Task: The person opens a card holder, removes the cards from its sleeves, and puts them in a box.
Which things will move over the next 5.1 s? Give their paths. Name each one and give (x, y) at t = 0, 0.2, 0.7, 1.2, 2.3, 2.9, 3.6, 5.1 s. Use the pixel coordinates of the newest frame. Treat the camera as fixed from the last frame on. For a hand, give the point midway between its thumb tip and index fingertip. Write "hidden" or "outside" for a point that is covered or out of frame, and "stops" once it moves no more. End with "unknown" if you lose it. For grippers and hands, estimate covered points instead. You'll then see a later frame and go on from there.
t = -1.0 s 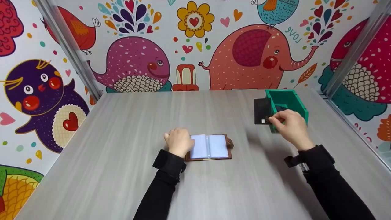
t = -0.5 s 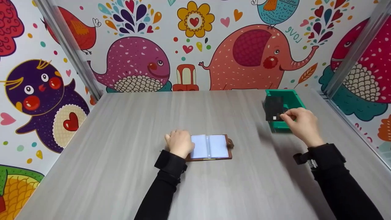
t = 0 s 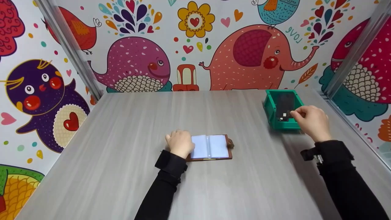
right hand: (293, 117) (295, 116) (298, 116) (293, 117) (285, 115) (259, 123) (233, 133) unknown

